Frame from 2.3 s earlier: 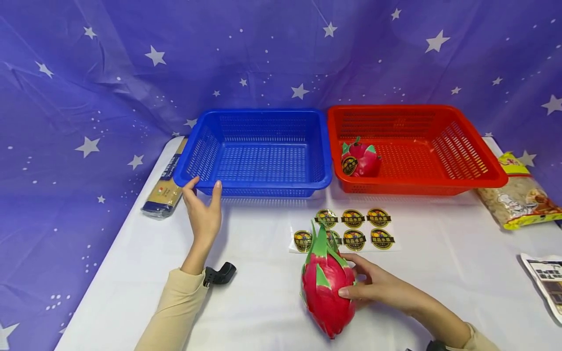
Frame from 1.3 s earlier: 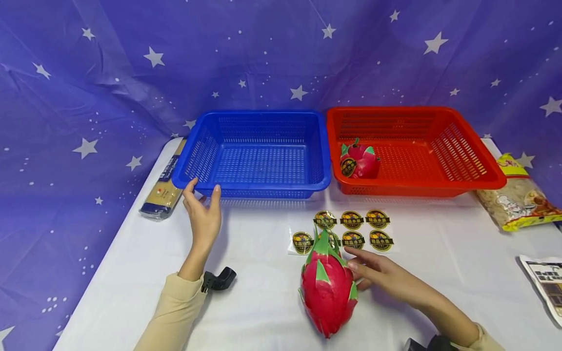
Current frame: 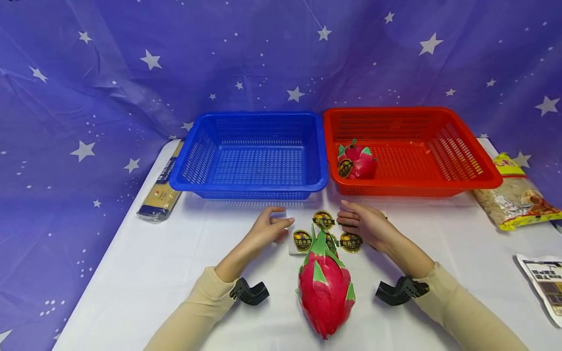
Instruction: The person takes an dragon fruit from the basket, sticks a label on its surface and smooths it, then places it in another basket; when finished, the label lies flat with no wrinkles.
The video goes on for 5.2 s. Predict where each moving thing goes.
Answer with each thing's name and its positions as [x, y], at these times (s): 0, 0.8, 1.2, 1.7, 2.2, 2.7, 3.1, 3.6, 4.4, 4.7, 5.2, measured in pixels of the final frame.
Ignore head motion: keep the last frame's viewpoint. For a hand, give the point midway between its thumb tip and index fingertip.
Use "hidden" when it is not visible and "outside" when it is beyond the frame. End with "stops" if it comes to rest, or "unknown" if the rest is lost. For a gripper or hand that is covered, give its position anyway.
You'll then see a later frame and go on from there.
round black and gold sticker: [323, 220] [323, 220] [323, 220] [323, 220] [327, 215] [328, 215] [327, 215] [327, 216] [340, 213] [345, 218] [349, 226]
left hand: [288, 215] [313, 212] [313, 214] [313, 214] [312, 214] [312, 216] [312, 216] [311, 216] [300, 210] [299, 236] [317, 275]
right hand: [342, 204] [342, 205] [338, 205] [337, 205] [337, 206] [334, 209] [329, 213] [330, 215] [341, 211] [346, 216] [350, 223]

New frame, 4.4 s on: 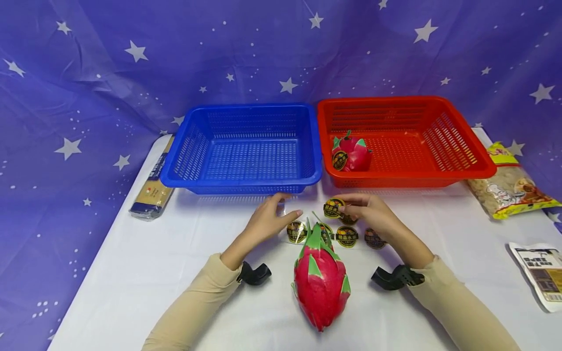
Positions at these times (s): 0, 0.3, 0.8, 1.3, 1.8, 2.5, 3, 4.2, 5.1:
large pink dragon fruit: [321, 281] [321, 281] [321, 281] [325, 283] [323, 266] [326, 239] [326, 240] [335, 240] [336, 241]
round black and gold sticker: [334, 208] [339, 213] [342, 220] [344, 220] [348, 217] [334, 257] [330, 261] [337, 252] [344, 255]
left hand: [295, 205] [293, 231] [312, 270] [318, 272] [314, 251] [316, 225] [317, 225] [318, 225] [316, 231]
right hand: [336, 205] [341, 210] [345, 217] [347, 215] [349, 215] [332, 251] [328, 257] [342, 234] [338, 233]

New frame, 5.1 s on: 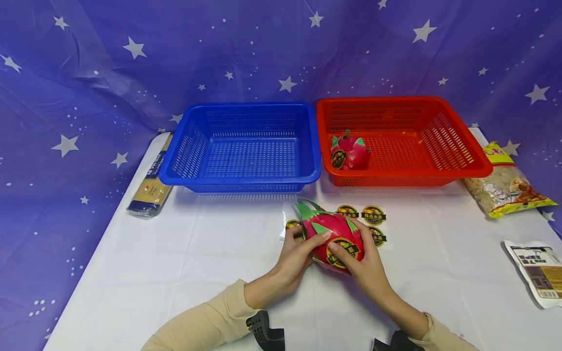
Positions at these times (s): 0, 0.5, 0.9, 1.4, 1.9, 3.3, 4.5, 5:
large pink dragon fruit: [335, 239] [334, 239] [333, 239] [332, 238] [334, 238] [333, 241] [366, 242] [386, 186]
round black and gold sticker: [342, 253] [342, 253] [339, 252] [339, 251] [340, 251] [339, 253] [376, 262] [389, 195]
left hand: [315, 229] [316, 229] [315, 228] [314, 227] [314, 228] [316, 229] [327, 218] [342, 170]
right hand: [337, 231] [341, 229] [346, 225] [348, 223] [337, 236] [345, 229] [373, 224] unknown

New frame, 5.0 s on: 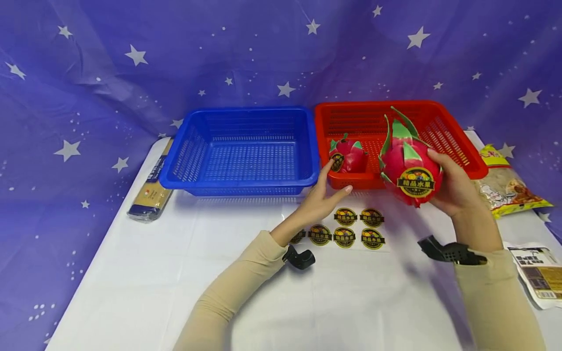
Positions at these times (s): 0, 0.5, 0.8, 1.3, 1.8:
large pink dragon fruit: [383, 188] [398, 143] [393, 154] [386, 158] [385, 155]
round black and gold sticker: [386, 197] [396, 145] [389, 157] [380, 163] [391, 161]

